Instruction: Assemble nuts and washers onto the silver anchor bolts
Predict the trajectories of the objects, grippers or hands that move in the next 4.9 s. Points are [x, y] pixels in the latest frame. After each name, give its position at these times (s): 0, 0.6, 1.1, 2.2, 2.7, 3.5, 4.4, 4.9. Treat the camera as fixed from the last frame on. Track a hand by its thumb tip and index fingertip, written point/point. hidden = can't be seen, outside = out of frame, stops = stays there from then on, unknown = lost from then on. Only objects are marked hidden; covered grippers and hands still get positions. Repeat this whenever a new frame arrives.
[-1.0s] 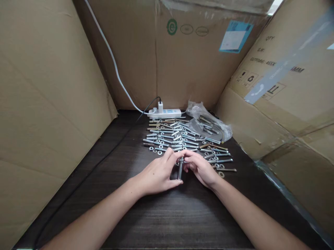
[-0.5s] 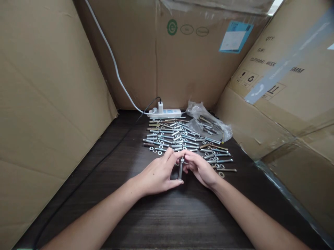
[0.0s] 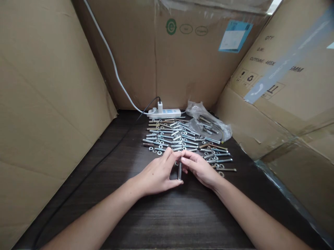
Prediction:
dark silver anchor bolt: [180, 169] [183, 157] [181, 155] [224, 127] [217, 128] hidden hidden hidden
gold sleeve anchor bolt: hidden hidden hidden [209, 168] [209, 168] [209, 168] [198, 151] [173, 140]
left hand: [180, 183]/[185, 156] [179, 167]/[177, 169] [177, 164]/[175, 166] [169, 158]/[173, 160] [169, 159]/[173, 161] [174, 166]/[179, 168] [195, 152]/[194, 152] [169, 142]/[168, 145]
right hand: [181, 160]/[177, 161] [187, 152]/[183, 149] [186, 152]/[183, 149] [220, 129]/[222, 128] [219, 130]/[219, 129] [230, 171]/[227, 171] [228, 157]/[225, 156] [194, 146]/[191, 143]

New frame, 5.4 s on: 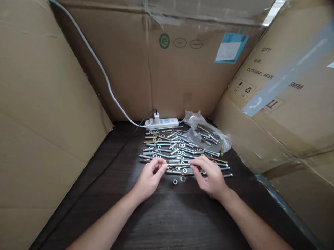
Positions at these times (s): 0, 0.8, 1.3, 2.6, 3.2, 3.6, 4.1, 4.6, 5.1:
gold sleeve anchor bolt: [176, 165] [183, 180] [218, 157] [198, 177] [197, 178] [197, 179] [196, 180] [192, 180] [187, 180]
brass flat washer: [222, 192] [222, 192] [222, 192] [184, 195] hidden hidden hidden hidden [183, 183]
left hand: [166, 165]/[166, 167] [186, 190]/[189, 195] [212, 205]/[215, 204] [187, 201]/[186, 198] [182, 204]/[183, 204] [183, 204]/[183, 202] [184, 204]/[183, 201] [182, 194]/[186, 196] [180, 188]/[185, 191]
right hand: [194, 168]/[189, 165] [182, 186]/[176, 181] [220, 147]/[215, 148] [199, 165]/[192, 167] [199, 166]/[192, 167] [198, 167]/[191, 168] [198, 167]/[191, 169] [193, 168]/[187, 172] [189, 169]/[184, 172]

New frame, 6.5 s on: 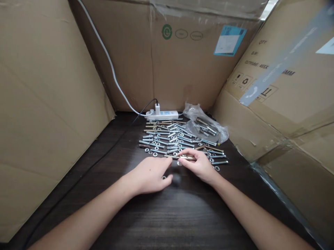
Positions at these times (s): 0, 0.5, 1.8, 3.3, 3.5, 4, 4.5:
gold sleeve anchor bolt: [186, 158] [187, 158] [179, 159] [183, 161] stops
metal hex nut: [164, 178] [169, 171] [173, 159] stops
left hand: [172, 175]/[168, 172] [170, 174]/[166, 174] [173, 165]/[176, 160] [174, 157]/[172, 160] [173, 158]/[171, 169] [174, 161]/[177, 162] [173, 160]/[169, 169]

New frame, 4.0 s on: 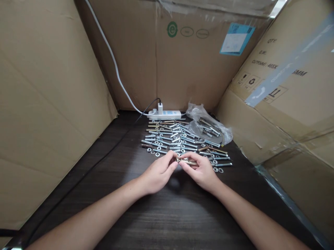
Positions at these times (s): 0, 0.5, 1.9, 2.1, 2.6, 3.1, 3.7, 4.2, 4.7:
left hand: [178, 162]/[180, 163] [176, 161]/[172, 170] [177, 163]/[180, 159] [178, 163]/[177, 165] [176, 165]/[177, 168] [174, 164]/[180, 160] [176, 164]/[178, 159] [176, 166]/[180, 158] [174, 165]/[177, 157]

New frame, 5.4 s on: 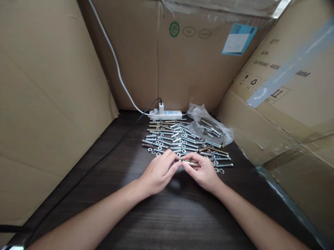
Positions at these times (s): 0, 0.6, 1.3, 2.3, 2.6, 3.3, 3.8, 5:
gold sleeve anchor bolt: [189, 163] [189, 164] [187, 164] [188, 166] [187, 166] [190, 149] [219, 136] hidden
left hand: [180, 163]/[179, 166] [181, 163]/[178, 170] [178, 170]/[183, 162] [181, 167]/[175, 176] [182, 167]/[177, 174] [175, 161]/[176, 159] [173, 164]/[177, 163] [154, 149]/[156, 151]
right hand: [182, 165]/[181, 163] [182, 164]/[180, 162] [187, 157]/[184, 161] [191, 155]/[186, 158] [190, 157]/[184, 160] [193, 151]/[190, 152] [221, 138]/[219, 137] [182, 152]/[178, 153]

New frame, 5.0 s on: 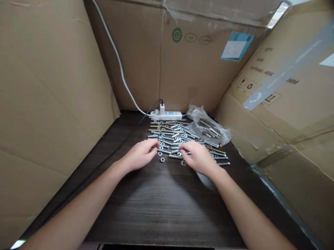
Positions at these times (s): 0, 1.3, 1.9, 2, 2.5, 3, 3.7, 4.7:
bronze sleeve anchor bolt: [178, 158] [179, 157] [181, 149] [181, 153] [176, 164] [174, 166] [171, 164] [170, 162]
left hand: [157, 148]/[159, 151] [164, 161]/[172, 155] [168, 163]/[173, 145] [170, 169]/[174, 145] [173, 177]/[180, 148] [171, 176]/[181, 152] [171, 173]/[177, 150] [169, 173]/[177, 150]
right hand: [183, 151]/[179, 152] [189, 160]/[189, 159] [182, 158]/[183, 159] [180, 158]/[181, 160] [175, 166]/[177, 168] [174, 171]/[176, 173] [187, 153]/[185, 156] [187, 166]/[185, 163]

